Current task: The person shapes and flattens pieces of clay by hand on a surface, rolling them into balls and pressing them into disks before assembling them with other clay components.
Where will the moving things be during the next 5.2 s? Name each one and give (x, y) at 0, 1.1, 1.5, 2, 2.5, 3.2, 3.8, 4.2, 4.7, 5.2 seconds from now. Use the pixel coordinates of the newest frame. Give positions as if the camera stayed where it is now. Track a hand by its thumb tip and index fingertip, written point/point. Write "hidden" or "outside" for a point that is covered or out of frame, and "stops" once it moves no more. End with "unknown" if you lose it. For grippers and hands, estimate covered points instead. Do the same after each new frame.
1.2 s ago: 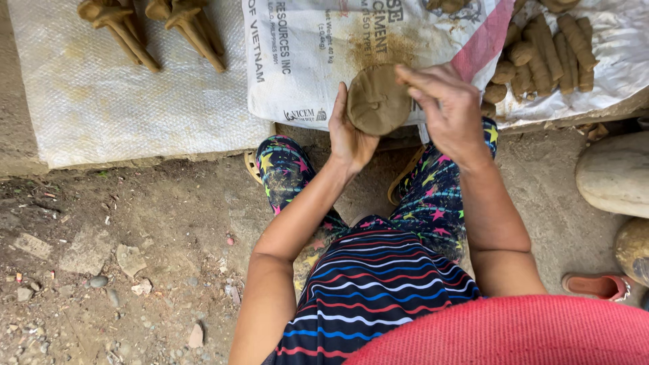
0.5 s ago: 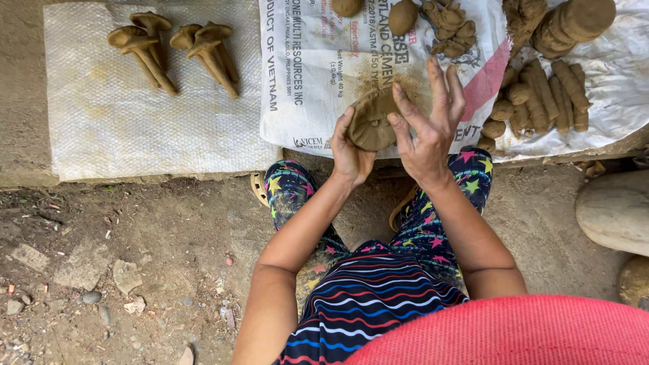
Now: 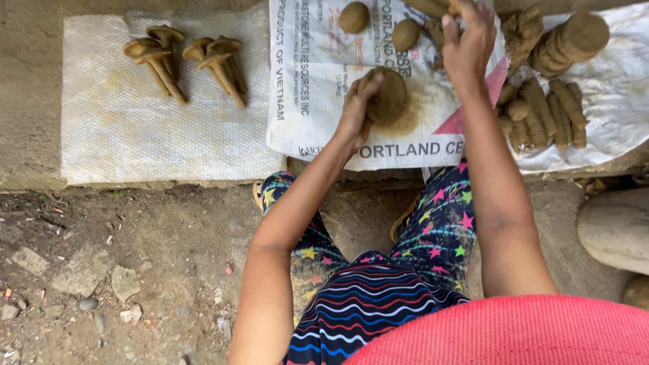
long clay rod: (430, 6) (412, 49) (405, 67) (403, 67) (410, 58) (398, 66) (401, 63) (398, 65) (390, 64) (389, 63)
left hand: (368, 75)/(380, 74) (371, 91)/(367, 72) (370, 90)/(365, 71) (378, 94)/(368, 72) (380, 97)/(370, 72) (384, 102)/(369, 73) (385, 99)/(370, 68) (388, 103)/(371, 61) (397, 92)/(383, 73) (383, 94)/(378, 65)

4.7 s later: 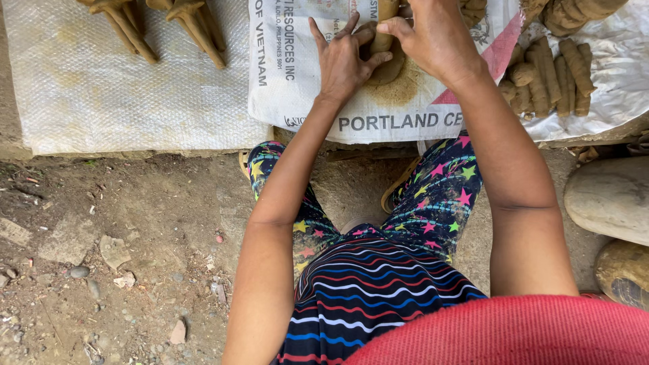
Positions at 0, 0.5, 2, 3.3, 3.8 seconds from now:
small clay scrap: hidden hidden (468, 1) outside outside
left hand: (390, 58)/(375, 36) (375, 61)/(370, 27) (332, 39)/(318, 16) (330, 47)/(321, 30) (331, 47)/(324, 31)
right hand: (380, 30)/(399, 3) (402, 36)/(405, 12) (473, 4)/outside outside outside

